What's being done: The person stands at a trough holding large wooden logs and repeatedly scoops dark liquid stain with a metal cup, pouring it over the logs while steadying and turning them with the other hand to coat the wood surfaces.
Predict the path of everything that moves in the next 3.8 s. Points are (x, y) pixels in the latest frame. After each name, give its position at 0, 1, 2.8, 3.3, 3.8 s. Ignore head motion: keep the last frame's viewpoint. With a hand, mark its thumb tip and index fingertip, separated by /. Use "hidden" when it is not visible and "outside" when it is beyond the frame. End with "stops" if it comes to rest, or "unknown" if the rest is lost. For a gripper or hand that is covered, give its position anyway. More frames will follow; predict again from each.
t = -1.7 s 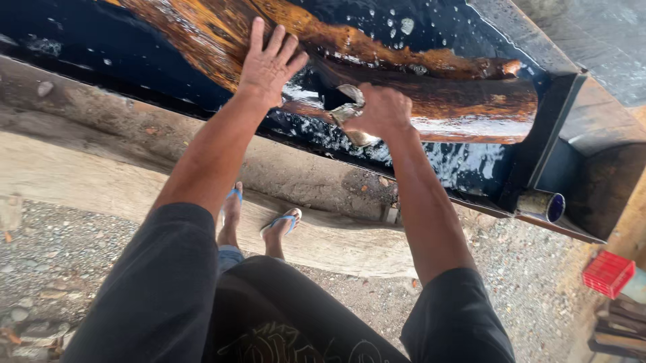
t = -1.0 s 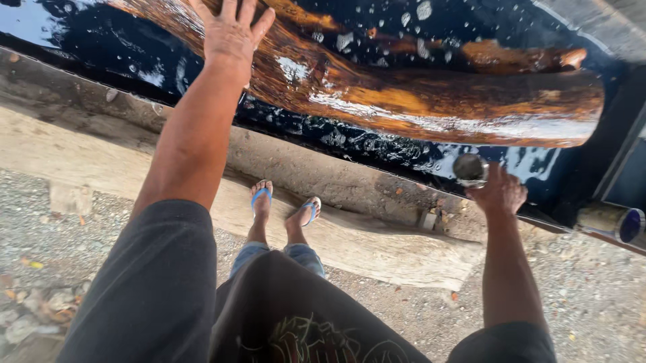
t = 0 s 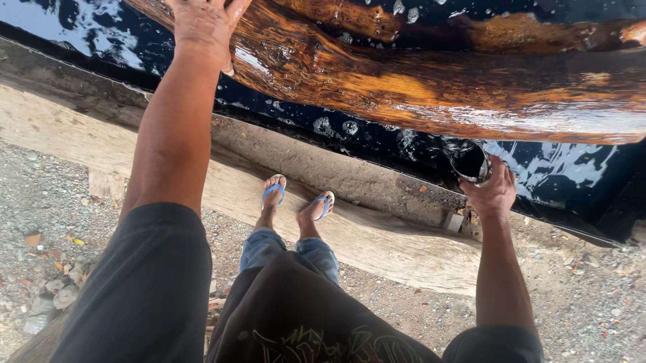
dented metal tin can: (471, 165) (398, 121) (480, 161) (441, 150) (462, 157)
left hand: (228, 69)/outside (227, 32)/outside (188, 45)/outside unknown
right hand: (459, 181)/(489, 154) (393, 146)/(420, 105) (478, 182)/(502, 148) (433, 157)/(450, 116) (451, 182)/(485, 146)

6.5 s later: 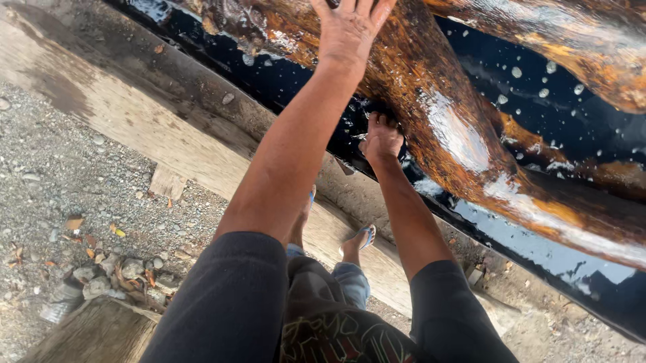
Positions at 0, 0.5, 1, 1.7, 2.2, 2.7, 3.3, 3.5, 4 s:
dented metal tin can: (376, 117) (379, 151) (577, 135) outside outside outside outside (611, 51) (549, 28)
left hand: (337, 47)/outside (371, 59)/outside outside outside outside outside stops
right hand: (357, 145)/(374, 105) (372, 174)/(407, 145) (553, 157)/(622, 138) outside outside outside (635, 93)/outside (592, 62)/outside (540, 60)/(574, 8)

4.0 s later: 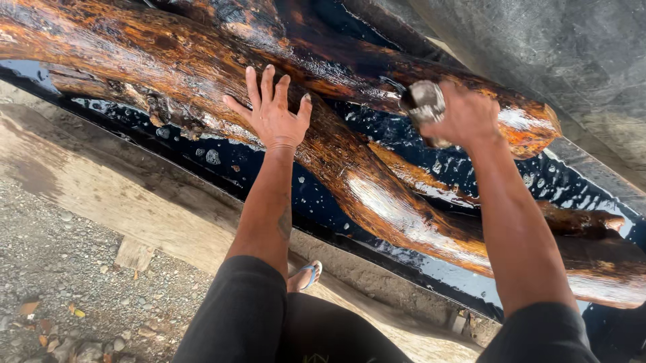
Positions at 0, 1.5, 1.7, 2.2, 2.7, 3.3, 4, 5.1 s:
dented metal tin can: (428, 111) (421, 144) (451, 137) (445, 113) (413, 94) (395, 80) (400, 104) (403, 157)
right hand: (427, 134)/(443, 97) (418, 163)/(445, 133) (444, 152)/(480, 125) (440, 124)/(474, 89) (411, 98)/(440, 66) (400, 74)/(423, 57) (390, 119)/(432, 101) (386, 164)/(423, 182)

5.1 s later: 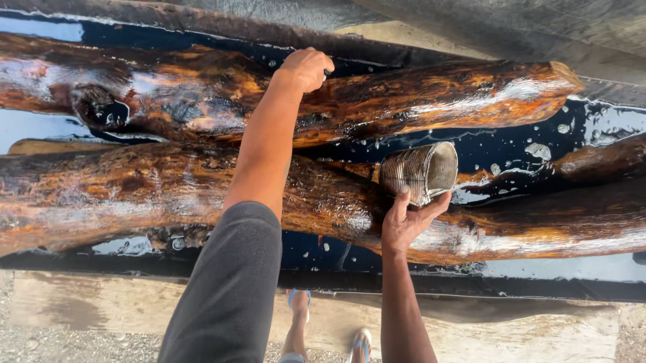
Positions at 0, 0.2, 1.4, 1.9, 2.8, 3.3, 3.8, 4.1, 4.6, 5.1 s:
dented metal tin can: (419, 173) (418, 173) (396, 158) (382, 152) (413, 151) (428, 150) (429, 131) (396, 130) (331, 121) (327, 168)
left hand: (316, 73)/(334, 66) (319, 71)/(338, 69) (238, 279)/(237, 261) (201, 169)/(176, 152) (217, 162)/(197, 152) (226, 156)/(203, 144) (232, 153)/(211, 141) (240, 154)/(217, 140) (247, 153)/(225, 137) (239, 151)/(222, 136)
right hand: (405, 189)/(450, 189) (403, 190)/(448, 191) (379, 182)/(426, 175) (372, 157)/(414, 144) (430, 151)/(424, 123) (428, 170)/(446, 134) (431, 150)/(457, 105) (395, 144)/(409, 96) (332, 134)/(331, 84) (341, 186)/(319, 127)

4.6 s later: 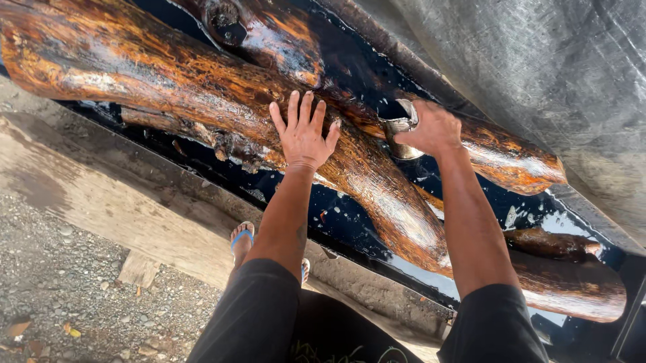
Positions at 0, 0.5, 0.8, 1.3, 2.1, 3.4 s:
dented metal tin can: (402, 129) (396, 161) (405, 193) (459, 198) (415, 167) (400, 197)
left hand: (334, 122)/(320, 102) (331, 118)/(321, 101) (331, 117)/(320, 101) (322, 121)/(316, 109) (322, 121)/(313, 105) (349, 144)/(347, 111)
right hand: (400, 139)/(414, 104) (403, 177)/(404, 130) (410, 208)/(410, 166) (460, 222)/(472, 186) (417, 181)/(427, 155) (395, 214)/(420, 172)

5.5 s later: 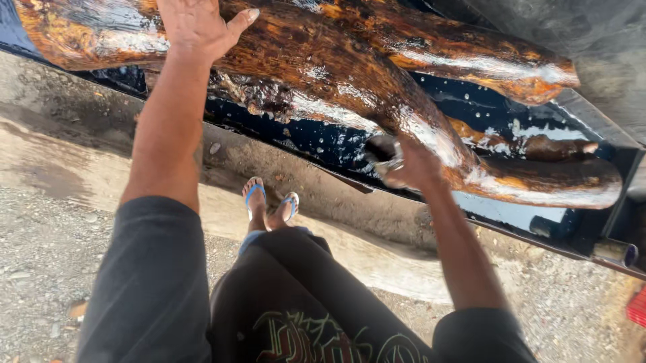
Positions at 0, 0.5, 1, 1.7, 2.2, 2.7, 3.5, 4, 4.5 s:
dented metal tin can: (385, 157) (346, 146) (340, 150) (458, 90) (453, 71) (418, 51) (424, 62) (347, 163) (346, 147)
right hand: (386, 181)/(393, 142) (346, 166)/(349, 137) (343, 170)/(350, 137) (448, 108)/(488, 79) (447, 84)/(479, 55) (413, 62)/(431, 23) (417, 94)/(448, 44) (353, 182)/(356, 148) (341, 165)/(340, 134)

